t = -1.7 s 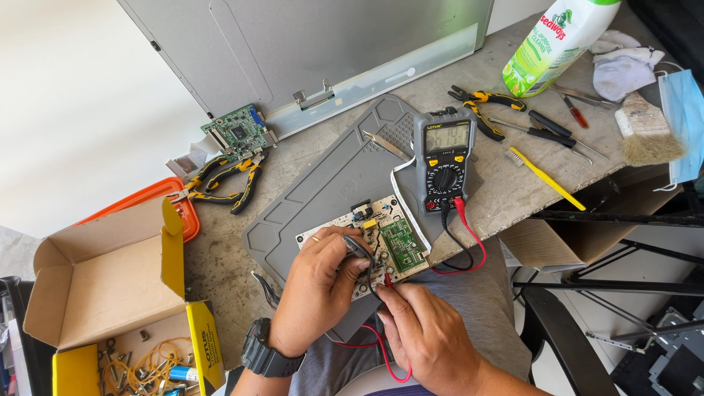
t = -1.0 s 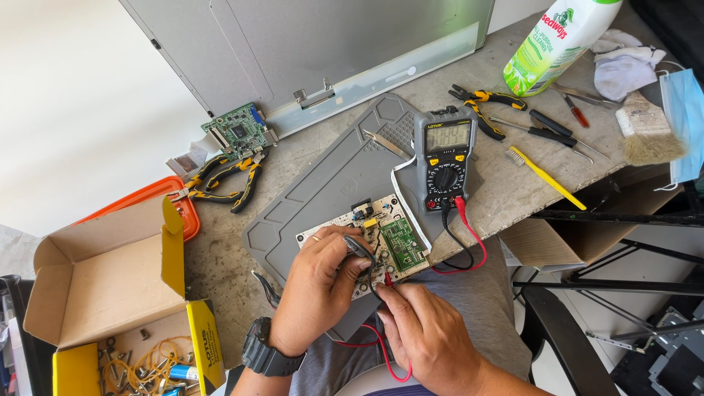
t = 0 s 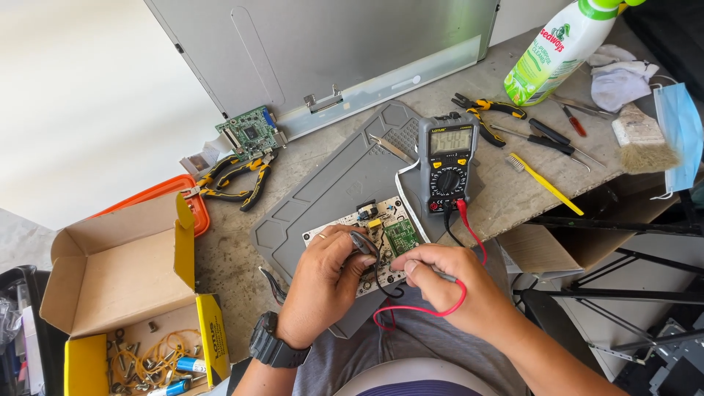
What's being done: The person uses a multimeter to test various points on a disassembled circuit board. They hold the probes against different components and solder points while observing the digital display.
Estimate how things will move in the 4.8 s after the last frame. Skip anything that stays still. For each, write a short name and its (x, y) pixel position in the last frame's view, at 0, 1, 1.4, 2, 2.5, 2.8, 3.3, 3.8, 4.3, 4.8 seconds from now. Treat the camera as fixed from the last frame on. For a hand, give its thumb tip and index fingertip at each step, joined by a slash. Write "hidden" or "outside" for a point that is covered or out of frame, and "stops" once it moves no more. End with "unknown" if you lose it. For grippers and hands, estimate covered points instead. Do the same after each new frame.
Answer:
black multimeter probe with gray grip: (362, 244) (362, 243) (361, 244) (361, 245) (361, 245) (361, 245) (359, 250) (253, 314) stops
red multimeter probe with gray grip: (431, 273) (435, 271) (435, 270) (433, 269) (433, 269) (433, 269) (514, 268) (451, 304) (430, 285) (426, 288)
left hand: (371, 251)/(364, 260) (372, 252)/(365, 262) (372, 254)/(365, 262) (372, 253)/(369, 260) (371, 253)/(364, 259) (371, 254)/(366, 261) (368, 257)/(369, 258) (268, 307)/(264, 299) (267, 307)/(264, 298) (269, 302)/(261, 298)
right hand: (409, 266)/(393, 276) (410, 264)/(394, 275) (410, 263)/(394, 276) (411, 264)/(393, 275) (410, 263)/(392, 275) (410, 263)/(392, 275) (480, 240)/(454, 238) (429, 295)/(420, 273) (411, 262)/(403, 257) (409, 268)/(403, 260)

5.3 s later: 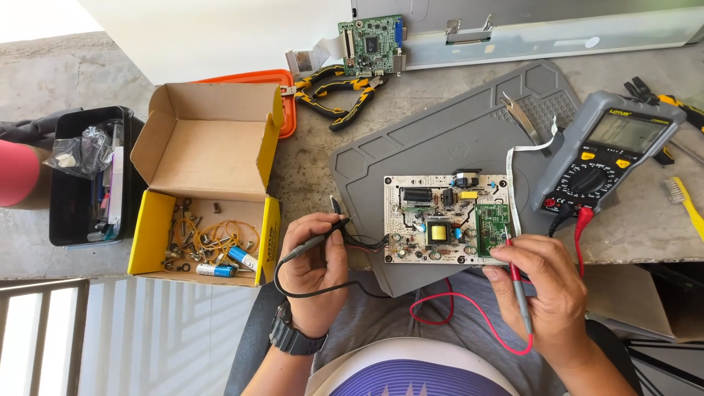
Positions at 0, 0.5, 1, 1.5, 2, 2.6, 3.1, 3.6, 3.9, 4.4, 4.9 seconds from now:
black multimeter probe with gray grip: (312, 242) (371, 258) (370, 247) (367, 249) (374, 251) stops
red multimeter probe with gray grip: (519, 290) (497, 322) (441, 307) (441, 300) stops
left hand: (332, 233)/(327, 230) (383, 259)/(393, 249) (381, 250)/(389, 241) stops
right hand: (491, 266)/(496, 252) (469, 304)/(471, 284) (425, 279)/(423, 266) (424, 280)/(423, 264) (423, 279)/(422, 272) stops

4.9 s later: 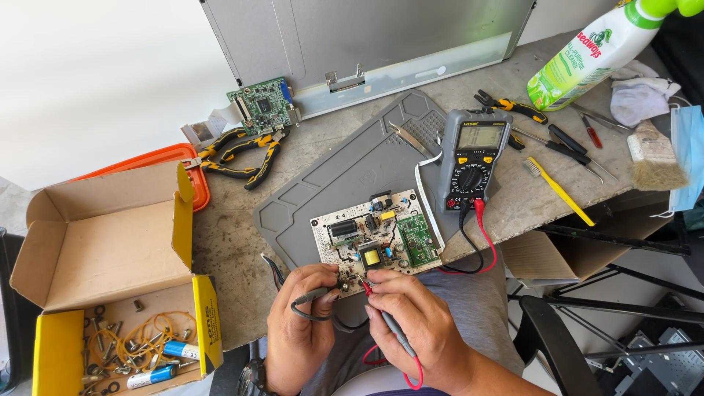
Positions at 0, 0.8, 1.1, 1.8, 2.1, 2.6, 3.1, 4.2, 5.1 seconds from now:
black multimeter probe with gray grip: (319, 293) (317, 292) (318, 292) (311, 288) (310, 277) (331, 260) stops
red multimeter probe with gray grip: (391, 321) (389, 323) (388, 323) (387, 335) (385, 340) (383, 340) (382, 339) (377, 332) (376, 332)
left hand: (327, 290)/(333, 282) (327, 289)/(332, 281) (327, 290)/(332, 280) (325, 288)/(330, 278) (326, 281)/(330, 273) (341, 269)/(346, 267) stops
right hand: (372, 305)/(371, 302) (372, 306)/(370, 304) (371, 307)/(371, 304) (368, 320)/(369, 314) (366, 326)/(367, 320) (364, 325)/(364, 319) (364, 323)/(363, 317) (358, 318)/(359, 310) (359, 318)/(358, 310)

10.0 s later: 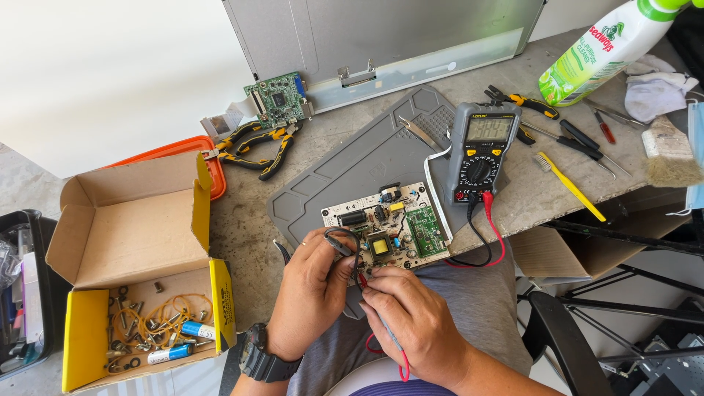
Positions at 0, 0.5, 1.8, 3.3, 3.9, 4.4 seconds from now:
black multimeter probe with gray grip: (340, 246) (339, 245) (339, 245) (339, 245) (334, 250) (313, 245)
red multimeter probe with gray grip: (381, 316) (380, 316) (380, 315) (382, 315) (372, 284) (360, 275)
left hand: (350, 255)/(353, 254) (350, 255)/(353, 253) (349, 253)/(354, 253) (349, 253)/(354, 253) (341, 257)/(347, 257) (339, 252)/(338, 250)
right hand: (364, 301)/(363, 295) (365, 302)/(364, 294) (365, 301)/(363, 293) (366, 300)/(364, 294) (372, 296)/(371, 291) (365, 282)/(367, 283)

